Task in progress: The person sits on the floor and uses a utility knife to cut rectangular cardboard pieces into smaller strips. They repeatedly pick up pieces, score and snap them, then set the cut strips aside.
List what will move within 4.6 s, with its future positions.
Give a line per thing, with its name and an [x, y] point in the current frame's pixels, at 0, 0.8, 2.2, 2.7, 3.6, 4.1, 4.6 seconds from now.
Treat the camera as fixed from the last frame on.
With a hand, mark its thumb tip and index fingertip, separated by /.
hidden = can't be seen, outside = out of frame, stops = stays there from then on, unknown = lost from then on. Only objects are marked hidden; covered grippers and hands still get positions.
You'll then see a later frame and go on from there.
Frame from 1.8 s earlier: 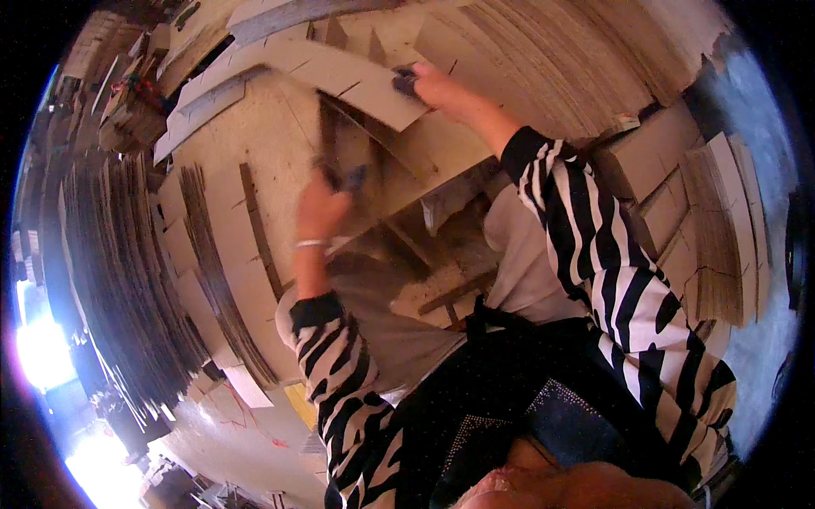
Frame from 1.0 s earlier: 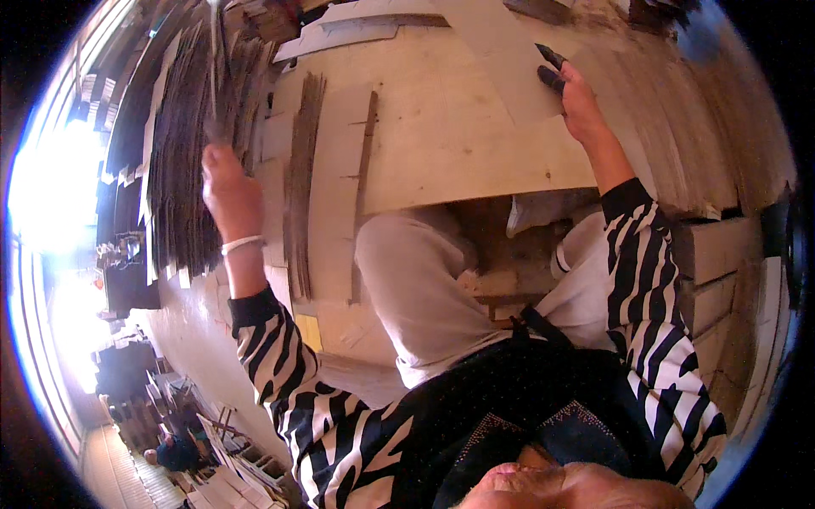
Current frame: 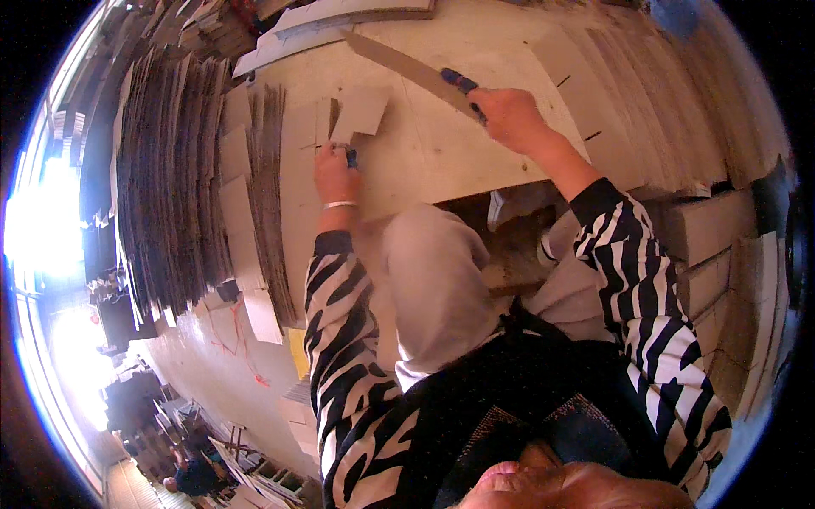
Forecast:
short slotted cardboard strip: [418, 74] [447, 102] [495, 87] [490, 70] stops
long slotted cardboard strip: [346, 178] [444, 168] [482, 152] [457, 163] [457, 163] [457, 163] [475, 142]
long slotted cardboard strip: hidden [298, 197] [396, 147] [402, 120] [377, 150] [374, 139] [389, 105]
short slotted cardboard strip: hidden hidden hidden [581, 105] [415, 134] [391, 128] [401, 125]
left hand: [349, 159]/[343, 149] [339, 152]/[314, 147] [349, 198]/[343, 175] [377, 181]/[374, 169] [361, 173]/[357, 167] [361, 153]/[351, 144] [410, 176]/[408, 165]
right hand: [487, 113]/[478, 104] [486, 136]/[473, 120] [516, 105]/[509, 82] [630, 134]/[633, 117] [461, 139]/[455, 116] [468, 142]/[452, 125] [475, 154]/[460, 144]

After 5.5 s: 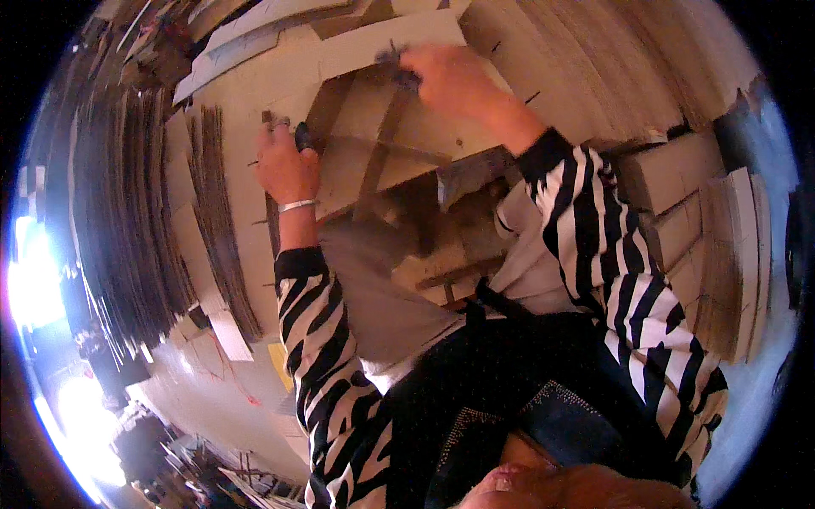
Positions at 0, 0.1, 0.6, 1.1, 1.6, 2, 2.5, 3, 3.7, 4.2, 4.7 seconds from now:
short slotted cardboard strip: [385, 38] [385, 38] [385, 38] [385, 38] [385, 38] [385, 38] [413, 25] outside hidden hidden hidden
long slotted cardboard strip: [386, 134] [386, 134] [386, 134] [386, 134] [386, 134] [386, 134] [391, 122] [400, 92] [123, 194] hidden hidden
long slotted cardboard strip: [318, 121] [323, 111] [321, 108] [317, 120] [315, 121] [321, 115] [322, 114] [379, 99] hidden hidden hidden
short slotted cardboard strip: [360, 144] [361, 142] [351, 160] [350, 155] [348, 157] [354, 152] [355, 154] hidden hidden hidden hidden
short slotted cardboard strip: [363, 48] [372, 44] [380, 27] [379, 58] [363, 73] [365, 70] [371, 81] [392, 64] hidden hidden hidden
short slotted cardboard strip: hidden hidden hidden hidden [528, 72] [528, 72] [528, 72] [528, 72] [528, 72] [517, 69] [429, 57]
long slotted cardboard strip: hidden hidden hidden hidden hidden hidden hidden [249, 221] [249, 221] [249, 221] [273, 204]
left hand: [300, 144]/[286, 123] [310, 132]/[296, 111] [310, 135]/[301, 128] [309, 133]/[303, 129] [306, 136]/[302, 132] [315, 130]/[307, 128] [313, 128]/[308, 124] [400, 138]/[384, 105] [172, 231]/[151, 207] [223, 256]/[208, 239] [290, 181]/[280, 174]
right hand: [415, 74]/[408, 67] [422, 32]/[420, 19] [431, 37]/[435, 13] [453, 64]/[438, 48] [436, 98]/[422, 86] [439, 103]/[421, 90] [430, 103]/[422, 92] [414, 84]/[407, 77] [581, 100]/[584, 80] [590, 94]/[592, 80] [473, 62]/[468, 40]

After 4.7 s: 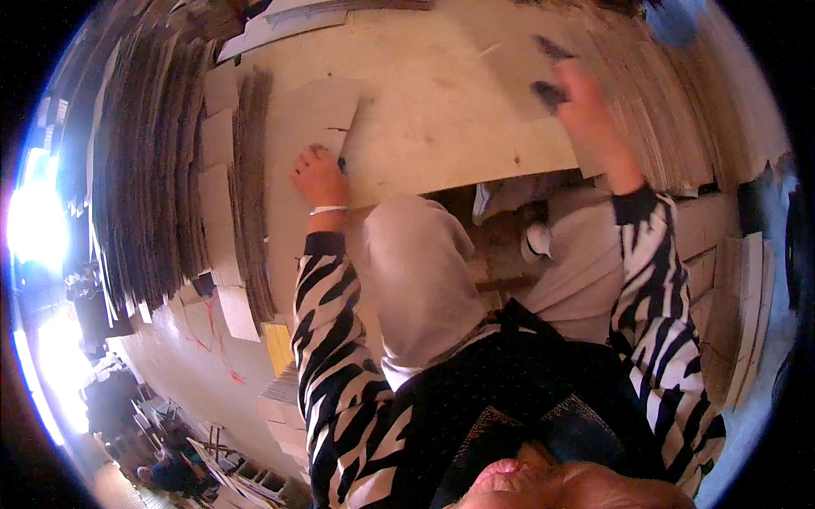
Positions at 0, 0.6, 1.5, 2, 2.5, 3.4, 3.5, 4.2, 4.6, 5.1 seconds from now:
short slotted cardboard strip: [528, 74] [403, 101] [381, 115] [370, 128] [474, 67] [518, 55] stops
long slotted cardboard strip: [312, 185] [409, 157] [422, 178] [404, 192] [448, 141] [444, 133] [444, 133] [452, 124] [464, 115] [487, 113]
long slotted cardboard strip: hidden [305, 199] [339, 196] [333, 205] [403, 128] [382, 117] [382, 118] [395, 91] stops
short slotted cardboard strip: hidden [571, 93] [571, 93] [571, 93] [571, 93] [421, 108] [422, 110] [411, 113] [411, 118] [419, 123]
left hand: [330, 166]/[321, 156] [395, 141]/[398, 136] [340, 188]/[335, 171] [335, 161]/[334, 155] [332, 147]/[343, 137] [357, 154]/[353, 146] [356, 150]/[353, 142] [397, 171]/[397, 161] [398, 162]/[402, 152] [408, 161]/[411, 152]
right hand: [550, 87]/[549, 65] [471, 129]/[462, 122] [471, 146]/[449, 134] [464, 138]/[449, 130] [516, 101]/[507, 84] [472, 132]/[468, 112] [476, 132]/[469, 112] [467, 134]/[449, 117] [483, 152]/[468, 136] [489, 176]/[481, 167]

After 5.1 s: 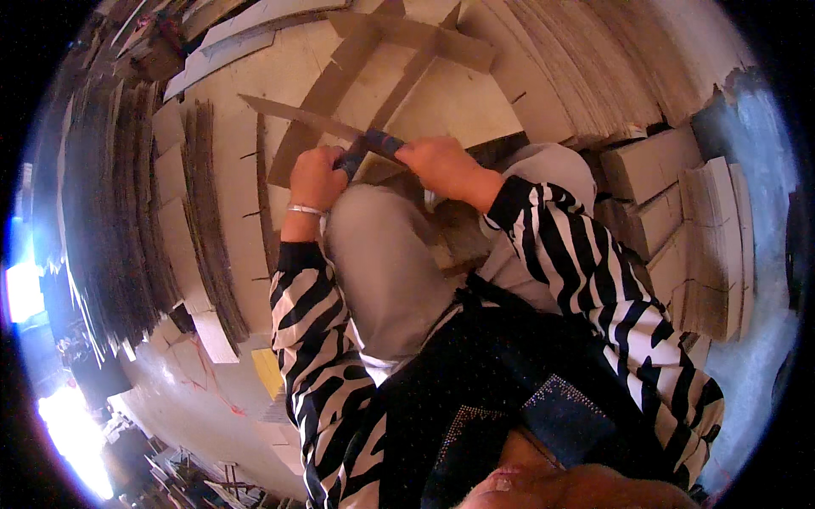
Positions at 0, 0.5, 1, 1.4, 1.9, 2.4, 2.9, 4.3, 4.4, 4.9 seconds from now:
short slotted cardboard strip: [414, 36] [409, 39] [407, 38] [407, 38] [407, 38] [402, 40] [382, 38] hidden hidden hidden
long slotted cardboard strip: [391, 104] [394, 118] [361, 133] [361, 133] [361, 133] [372, 133] [367, 115] hidden hidden hidden
long slotted cardboard strip: [322, 99] [324, 107] [328, 100] [296, 133] [310, 120] [312, 121] [359, 123] hidden hidden hidden
short slotted cardboard strip: [334, 129] [341, 142] [358, 138] [323, 159] [338, 144] [338, 150] hidden hidden hidden hidden
short slotted cardboard strip: [520, 74] [520, 74] [517, 77] [368, 41] [354, 69] [361, 83] [372, 80] hidden hidden hidden
short slotted cardboard strip: hidden hidden hidden hidden hidden [511, 68] [511, 68] [362, 76] [355, 84] [280, 99]
long slotted cardboard strip: hidden hidden hidden hidden hidden hidden [221, 216] [235, 228] [241, 230] [256, 208]
left hand: [338, 167]/[340, 157] [294, 159]/[290, 150] [308, 115]/[295, 94] [304, 125]/[301, 120] [301, 128]/[299, 123] [303, 129]/[302, 116] [367, 136]/[360, 111] [253, 200]/[237, 192] [258, 194]/[244, 187] [281, 182]/[270, 167]
right hand: [419, 166]/[408, 158] [423, 171]/[409, 162] [554, 117]/[557, 100] [474, 57]/[471, 36] [442, 89]/[425, 74] [443, 112]/[427, 102] [414, 90]/[413, 86] [440, 106]/[429, 92] [434, 108]/[421, 96] [390, 120]/[378, 115]

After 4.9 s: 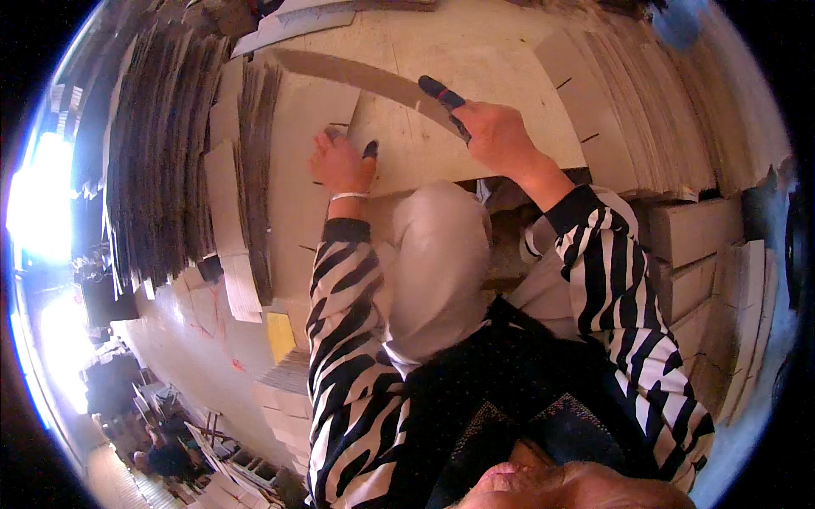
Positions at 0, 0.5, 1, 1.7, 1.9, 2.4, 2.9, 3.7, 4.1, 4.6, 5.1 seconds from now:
short slotted cardboard strip: [378, 81] [371, 87] [423, 99] [377, 121] [360, 140] [436, 100] [492, 85] [492, 85] [492, 85] [492, 85] [494, 60]
long slotted cardboard strip: [318, 178] [399, 162] [430, 176] [416, 190] [404, 196] [441, 163] [432, 147] [432, 147] [432, 147] [438, 136] [458, 138]
long slotted cardboard strip: hidden [304, 190] [304, 190] [353, 185] [324, 204] [374, 157] [395, 132] [387, 110] [380, 106] [391, 98] [391, 98]
short slotted cardboard strip: hidden [581, 112] [581, 112] [581, 112] [581, 112] [581, 112] [585, 109] [401, 120] [396, 118] [398, 119] [409, 133]
left hand: [343, 158]/[334, 142] [381, 146]/[383, 141] [381, 149]/[372, 134] [348, 188]/[347, 174] [324, 171]/[323, 165] [356, 145]/[352, 128] [337, 218]/[336, 203] [356, 145]/[353, 139] [376, 132]/[368, 123] [398, 170]/[398, 154] [409, 174]/[412, 157]
right hand: [467, 124]/[457, 117] [456, 135]/[441, 125] [490, 134]/[479, 120] [469, 146]/[454, 134] [455, 150]/[438, 140] [486, 119]/[472, 109] [604, 156]/[617, 133] [463, 138]/[460, 117] [468, 123]/[452, 100] [470, 145]/[453, 125] [477, 170]/[465, 155]

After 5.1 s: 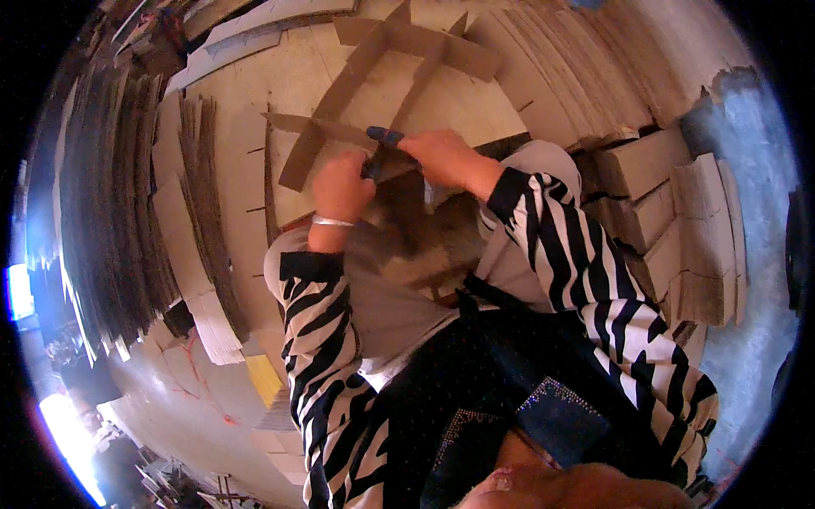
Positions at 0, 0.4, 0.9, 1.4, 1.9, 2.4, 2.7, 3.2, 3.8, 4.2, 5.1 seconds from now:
long slotted cardboard strip: [397, 121] [407, 114] [407, 114] [407, 114] [407, 114] [407, 114] [403, 121] [397, 125] [411, 123] [413, 124] [418, 111]
long slotted cardboard strip: [331, 104] [337, 100] [328, 115] [322, 124] [316, 125] [317, 127] [320, 118] [320, 118] [382, 128] [385, 118] [376, 94]
short slotted cardboard strip: [350, 135] [352, 140] [347, 160] [349, 164] [344, 162] [343, 165] [349, 163] [349, 163] hidden hidden hidden
short slotted cardboard strip: [522, 83] [527, 81] [417, 33] [381, 64] [366, 81] [366, 84] [373, 79] [370, 92] hidden hidden hidden
short slotted cardboard strip: hidden hidden [446, 8] [430, 47] [430, 47] [430, 47] [430, 47] [430, 47] [389, 50] [470, 37] [473, 54]
short slotted cardboard strip: hidden hidden hidden [454, 26] [454, 26] [454, 26] [454, 26] [454, 26] [415, 33] [484, 29] [487, 48]
left hand: [356, 178]/[356, 160] [320, 119]/[309, 108] [309, 135]/[305, 130] [311, 135]/[307, 131] [306, 136]/[304, 132] [310, 140]/[303, 134] [361, 127]/[358, 105] [377, 140]/[377, 126] [393, 140]/[370, 117] [397, 135]/[375, 100] [381, 124]/[372, 91]
right hand: [422, 161]/[408, 149] [565, 120]/[571, 110] [491, 41]/[491, 36] [451, 73]/[450, 54] [443, 112]/[427, 96] [443, 110]/[426, 97] [441, 108]/[424, 92] [434, 122]/[423, 109] [428, 79]/[443, 60] [491, 49]/[505, 40] [497, 59]/[502, 50]

